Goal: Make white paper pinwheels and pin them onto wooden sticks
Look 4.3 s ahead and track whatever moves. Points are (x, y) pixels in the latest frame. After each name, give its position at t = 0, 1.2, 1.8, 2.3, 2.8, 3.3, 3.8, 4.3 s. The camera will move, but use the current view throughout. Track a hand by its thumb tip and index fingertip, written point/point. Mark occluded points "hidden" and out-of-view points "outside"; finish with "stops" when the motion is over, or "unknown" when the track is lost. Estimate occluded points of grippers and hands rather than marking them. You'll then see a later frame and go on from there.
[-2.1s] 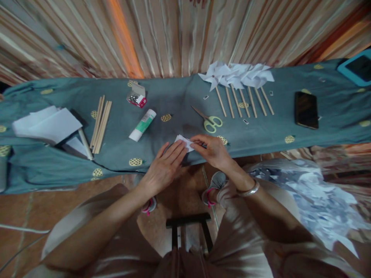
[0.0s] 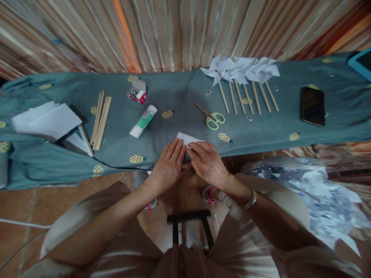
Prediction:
white paper square: (187, 143) (183, 144) (179, 142) (175, 132) (173, 135) (166, 128) (171, 144) (170, 137)
left hand: (185, 167)/(186, 147) (169, 163)/(173, 150) (174, 151)/(170, 133) (171, 139)/(173, 139) (173, 137)/(173, 139) (167, 136)/(168, 136) (174, 155)/(178, 152) (172, 155)/(171, 136)
right hand: (194, 156)/(183, 152) (192, 143)/(194, 141) (187, 141)/(187, 141) (177, 141)/(177, 141) (176, 140)/(176, 141) (183, 132)/(180, 127) (186, 137)/(184, 138) (175, 152)/(176, 149)

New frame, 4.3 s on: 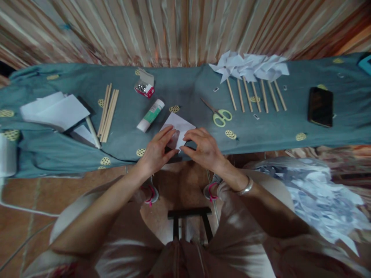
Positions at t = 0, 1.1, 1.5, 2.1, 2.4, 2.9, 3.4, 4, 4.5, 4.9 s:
white paper square: (177, 131) (177, 132) (176, 131) (175, 132) (174, 132) (175, 131) (175, 132) (175, 131) (179, 133) (174, 112)
left hand: (178, 150)/(178, 130) (179, 149)/(177, 130) (175, 147)/(172, 130) (166, 143)/(165, 129) (160, 142)/(162, 130) (165, 148)/(175, 144) (166, 159)/(178, 152) (163, 153)/(176, 147) (167, 135)/(165, 114) (165, 116)/(154, 97)
right hand: (181, 147)/(183, 144) (183, 143)/(186, 140) (177, 146)/(185, 140) (176, 150)/(184, 139) (176, 150)/(185, 139) (177, 150)/(185, 139) (188, 139)/(188, 139) (211, 118)/(210, 118) (219, 117)/(217, 113) (214, 112)/(214, 111)

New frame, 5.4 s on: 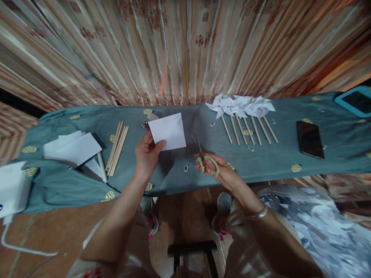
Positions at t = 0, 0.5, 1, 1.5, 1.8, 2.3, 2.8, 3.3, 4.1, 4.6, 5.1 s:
white paper square: (168, 132) (171, 137) (173, 139) (173, 139) (173, 139) (173, 139) (175, 142) (177, 143) (171, 140) (190, 154) (195, 158)
green-handled scissors: (203, 158) (196, 166) (196, 165) (195, 165) (195, 166) (195, 167) (195, 167) (195, 167) (196, 168) (220, 147) (218, 146)
left hand: (167, 141)/(161, 131) (169, 143)/(166, 137) (171, 144)/(167, 138) (170, 144)/(167, 138) (170, 145)/(167, 139) (170, 145)/(167, 139) (173, 147)/(170, 140) (175, 149)/(172, 142) (170, 146)/(166, 140) (185, 157)/(183, 149) (191, 157)/(186, 144)
right hand: (204, 161)/(196, 159) (195, 179)/(188, 167) (195, 179)/(188, 167) (194, 180)/(188, 168) (194, 180)/(188, 169) (194, 180)/(190, 169) (193, 179)/(189, 170) (193, 180)/(190, 169) (195, 181)/(191, 173) (218, 151)/(211, 147) (208, 155)/(209, 146)

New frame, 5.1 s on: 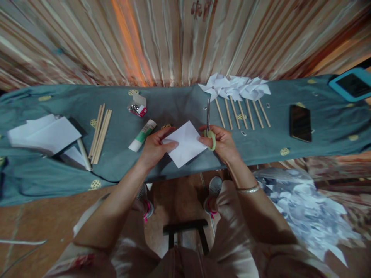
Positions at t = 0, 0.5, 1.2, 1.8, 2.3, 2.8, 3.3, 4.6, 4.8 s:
white paper square: (185, 144) (180, 131) (153, 120) (157, 123) (158, 123) (157, 123) (155, 124) (162, 128) (162, 128)
green-handled scissors: (208, 130) (207, 128) (184, 154) stops
left hand: (180, 143)/(175, 129) (188, 141)/(184, 136) (158, 124)/(154, 124) (162, 127)/(159, 126) (162, 127)/(158, 127) (161, 128)/(158, 127) (162, 132)/(157, 131) (166, 137)/(162, 134) (166, 137)/(163, 134)
right hand: (198, 139)/(200, 131) (194, 132)/(200, 126) (179, 166)/(179, 159) (177, 168)/(177, 162) (177, 169)/(178, 163) (177, 168)/(177, 161) stops

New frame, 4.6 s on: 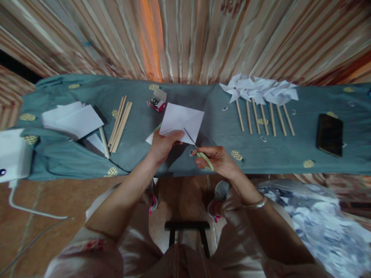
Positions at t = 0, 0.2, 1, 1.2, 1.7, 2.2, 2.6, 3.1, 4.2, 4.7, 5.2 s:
white paper square: (181, 124) (182, 124) (178, 118) (168, 112) (196, 141) (208, 142) (214, 136) (210, 134) (181, 118) stops
green-handled scissors: (199, 151) (199, 151) (197, 153) (201, 154) (226, 131) (233, 124) (241, 120) (236, 121) (208, 150) stops
left hand: (185, 133)/(181, 130) (185, 133)/(182, 130) (180, 125)/(176, 124) (174, 120)/(170, 119) (196, 146)/(192, 143) (201, 153)/(196, 157) (198, 149)/(195, 153) (205, 142)/(202, 144) (179, 126)/(176, 126) stops
right hand: (193, 164)/(193, 156) (193, 164)/(192, 156) (192, 166)/(192, 160) (197, 166)/(194, 159) (216, 136)/(215, 131) (217, 128)/(223, 124) (225, 123)/(231, 121) (221, 124)/(227, 121) (203, 163)/(198, 156) stops

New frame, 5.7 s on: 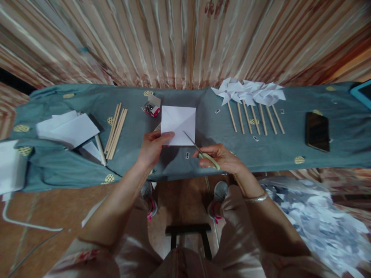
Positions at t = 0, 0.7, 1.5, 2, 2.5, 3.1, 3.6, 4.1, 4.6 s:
white paper square: (178, 126) (180, 128) (175, 124) (189, 136) (193, 144) (190, 130) (183, 128) (168, 120) (171, 123)
green-handled scissors: (201, 152) (200, 152) (202, 153) (220, 135) (221, 135) (218, 134) (207, 139) (199, 149) (194, 153)
left hand: (176, 134)/(174, 133) (177, 136)/(176, 134) (173, 132)/(170, 131) (182, 142)/(181, 142) (186, 146)/(184, 144) (188, 142)/(189, 136) (188, 140)/(183, 140) (174, 131)/(170, 132) (177, 133)/(174, 134)
right hand: (197, 167)/(195, 161) (196, 166)/(194, 161) (200, 166)/(198, 163) (212, 140)/(210, 138) (209, 143)/(210, 135) (203, 138)/(208, 133) (194, 146)/(199, 139) (193, 157)/(191, 153) (188, 167)/(190, 162)

